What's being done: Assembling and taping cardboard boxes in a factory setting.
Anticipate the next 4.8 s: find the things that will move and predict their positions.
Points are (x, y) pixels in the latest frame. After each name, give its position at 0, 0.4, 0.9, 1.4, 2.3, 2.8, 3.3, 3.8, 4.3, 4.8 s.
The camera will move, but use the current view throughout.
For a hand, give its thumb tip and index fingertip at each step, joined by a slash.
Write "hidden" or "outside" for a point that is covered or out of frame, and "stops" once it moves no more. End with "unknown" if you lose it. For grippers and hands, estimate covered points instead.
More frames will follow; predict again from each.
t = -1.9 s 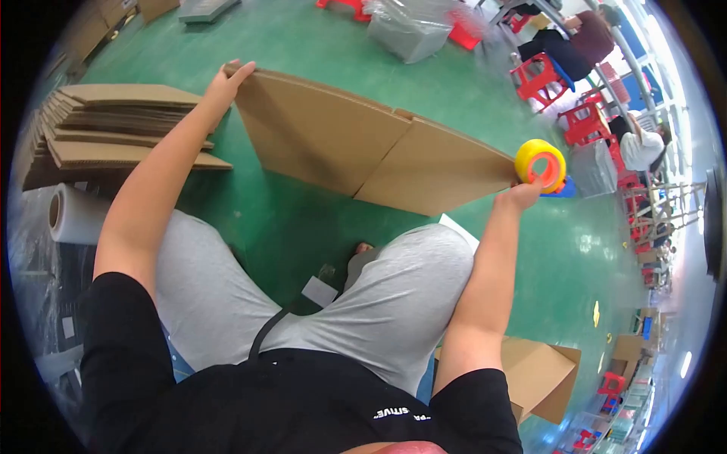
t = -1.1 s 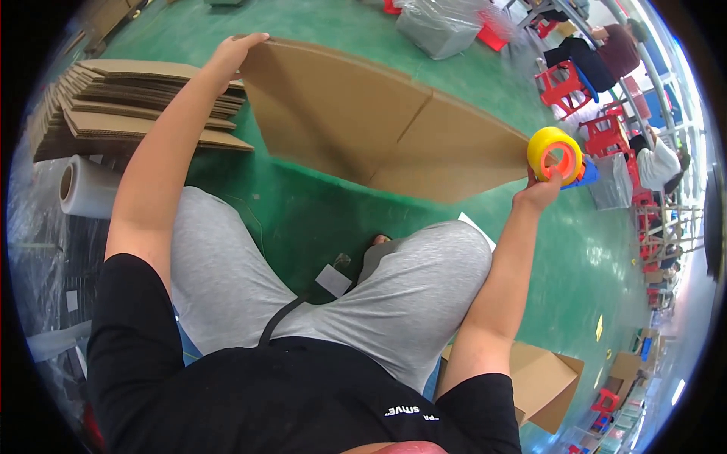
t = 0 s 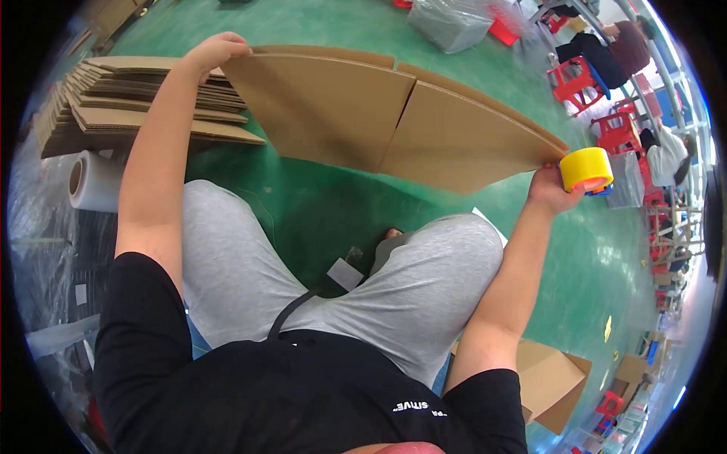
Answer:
brown cardboard box: (392, 119) (387, 118) (359, 128) (338, 129) (372, 144) (339, 156) (353, 153) (346, 137) (373, 135) (377, 140)
blue and orange tape dispenser with yellow roll: (587, 173) (585, 174) (511, 132) (384, 146) (470, 78) (400, 120) (414, 106) (397, 127) stops
left hand: (248, 47)/(243, 50) (262, 49)/(249, 52) (273, 45)/(264, 49) (268, 54)/(268, 47) (334, 193)/(321, 170) (279, 56)/(264, 62) (327, 57)/(309, 56) (307, 68)/(288, 80) (340, 89)/(325, 92) (347, 103)/(338, 93)
right hand: (582, 181)/(579, 160) (579, 184)/(578, 161) (523, 144)/(522, 118) (404, 150)/(387, 126) (483, 93)/(474, 83) (410, 119)/(401, 120) (427, 109)/(411, 110) (398, 102)/(420, 91) (445, 106)/(461, 120) (438, 116)/(466, 132)

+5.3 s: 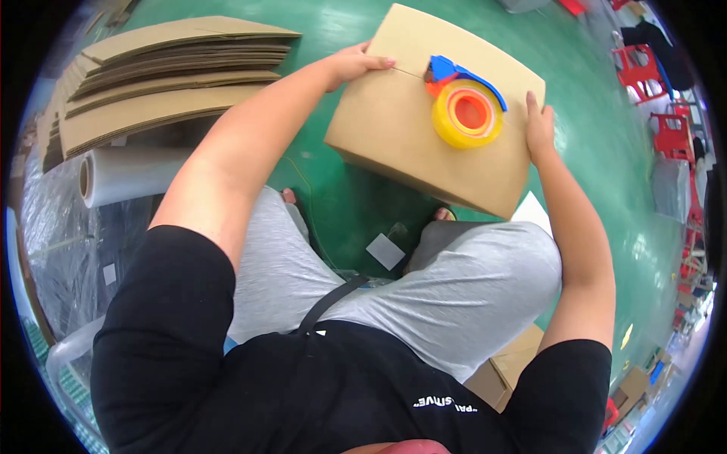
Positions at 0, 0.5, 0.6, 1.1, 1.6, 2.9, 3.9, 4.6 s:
brown cardboard box: (437, 113) (437, 114) (437, 114) (437, 116) (432, 114) (425, 121) stops
blue and orange tape dispenser with yellow roll: (466, 107) (466, 107) (466, 107) (466, 107) (466, 107) (487, 70) (459, 84) (455, 78)
left hand: (397, 64)/(388, 49) (398, 66)/(391, 51) (398, 66)/(392, 51) (393, 51)/(387, 49) (404, 45)/(371, 54) (401, 43)/(371, 52) (448, 64)/(432, 73) (428, 52)/(427, 60)
right hand: (524, 93)/(533, 108) (519, 126)/(513, 133) (518, 133)/(515, 131) (515, 134)/(512, 125) (577, 145)/(551, 143) (509, 79)/(514, 50) (495, 99)/(492, 60) (483, 95)/(486, 53)

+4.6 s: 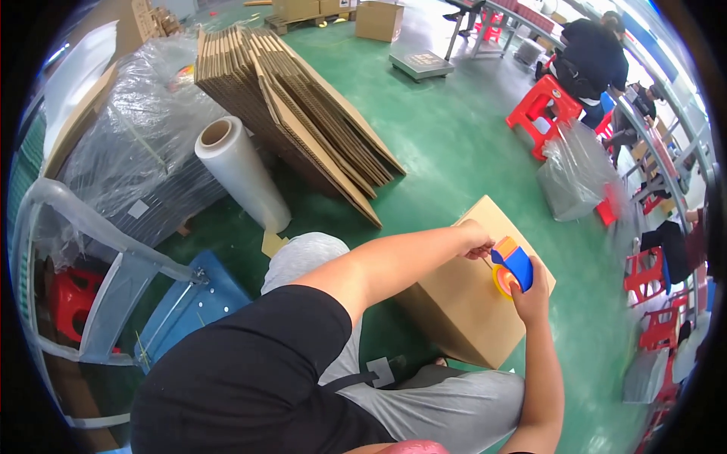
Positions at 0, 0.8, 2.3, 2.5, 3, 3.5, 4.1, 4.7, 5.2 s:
brown cardboard box: (477, 286) (477, 286) (482, 286) (478, 286) (469, 284) (467, 280) (496, 283) (501, 288) (456, 235)
blue and orange tape dispenser with yellow roll: (511, 268) (504, 275) (494, 272) (496, 276) (548, 346) (541, 352) (517, 336) (514, 336) (553, 249)
left hand: (495, 242)/(492, 247) (427, 198)/(423, 203) (488, 220)/(470, 191) (486, 214)/(465, 207) (478, 207)/(455, 201) (474, 196)/(450, 186) (518, 344)/(544, 332) (516, 330)/(513, 319) (499, 202)/(502, 194)
right hand: (518, 284)/(532, 257) (519, 289)/(523, 261) (512, 289)/(515, 258) (513, 294)/(515, 266) (560, 363)/(560, 337) (551, 366)/(554, 343) (527, 345)/(530, 330) (525, 344)/(527, 341) (560, 277)/(576, 265)

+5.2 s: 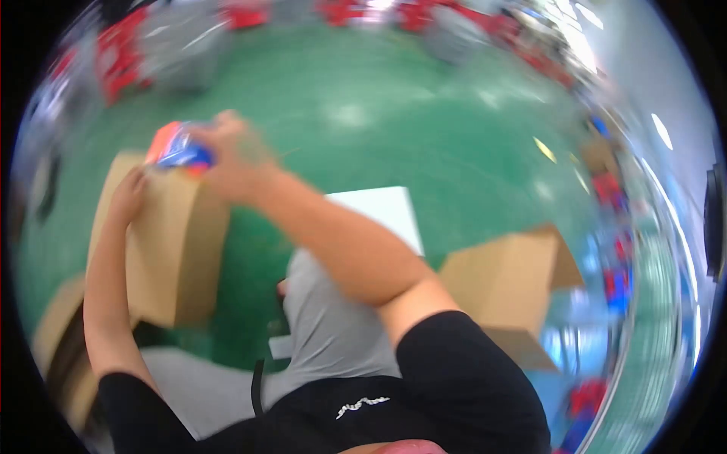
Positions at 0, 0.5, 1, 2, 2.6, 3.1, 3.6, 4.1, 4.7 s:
brown cardboard box: (161, 241) (169, 226) (159, 215) stops
blue and orange tape dispenser with yellow roll: (182, 150) (200, 144) (175, 179) (229, 203) (230, 208) (237, 204) (230, 205) (236, 206) (244, 203)
left hand: (144, 179)/(142, 168) (168, 295)/(150, 246) (190, 241)/(163, 212) (99, 271)/(104, 274) (120, 278)/(125, 282) (143, 285)/(147, 296) (176, 270)/(169, 231) (168, 261)/(165, 227) unknown
right hand: (195, 167)/(191, 138) (208, 143)/(197, 112) (188, 186)/(158, 145) (239, 204)/(212, 181) (245, 205)/(218, 188) (253, 199)/(225, 187) (246, 206)/(220, 187) (251, 206)/(227, 190) (268, 201)/(240, 187)

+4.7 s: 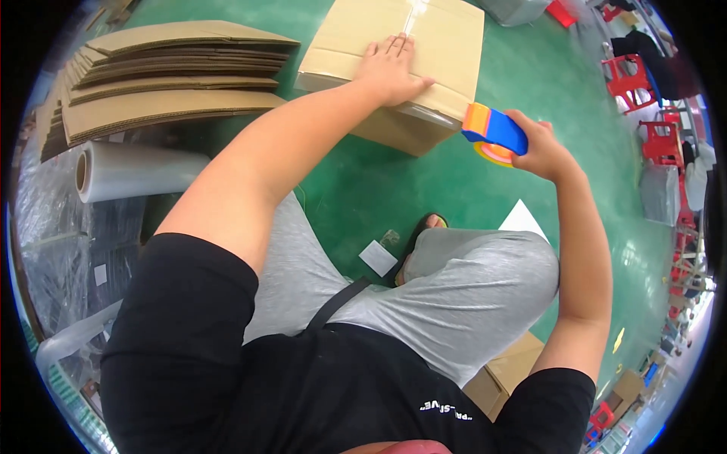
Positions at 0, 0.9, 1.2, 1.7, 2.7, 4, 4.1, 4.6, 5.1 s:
brown cardboard box: (400, 59) (393, 55) (389, 61) (393, 62) (389, 64) (418, 106) (424, 102) (376, 54) (380, 76)
blue and orange tape dispenser with yellow roll: (494, 134) (507, 34) (441, 42) (443, 34) (443, 34) (477, 61) (480, 62) (528, 46) (473, 75)
right hand: (518, 158)/(509, 123) (495, 60)/(500, 39) (467, 61)/(471, 33) (461, 98)/(445, 120) (430, 125)/(438, 130) (510, 90)/(500, 63) (502, 85)/(494, 63) (538, 61)/(541, 49) (489, 96)/(493, 52)

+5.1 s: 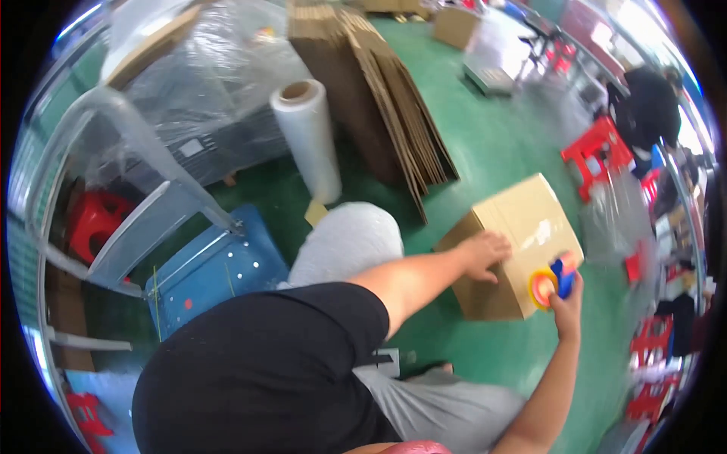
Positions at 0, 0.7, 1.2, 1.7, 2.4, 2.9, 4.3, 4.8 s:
brown cardboard box: (509, 247) (519, 249) (519, 249) (519, 249) (519, 249) (529, 264) (516, 236) (512, 240)
blue and orange tape dispenser with yellow roll: (552, 281) (536, 274) (543, 274) (542, 331) (531, 329) (532, 335) (528, 248) (539, 255)
left hand: (499, 279)/(510, 257) (534, 259)/(531, 264) (539, 241)/(535, 236) (453, 183)/(454, 170) (451, 207)/(448, 204) (494, 241)/(510, 221) (485, 267)/(512, 240) (479, 217)/(458, 228)
right hand: (552, 299)/(571, 274) (550, 288)/(553, 271) (539, 296)/(561, 266) (547, 351)/(557, 325) (539, 351)/(546, 325) (536, 355)/(546, 330) (531, 260)/(552, 252) (539, 304)/(517, 321)

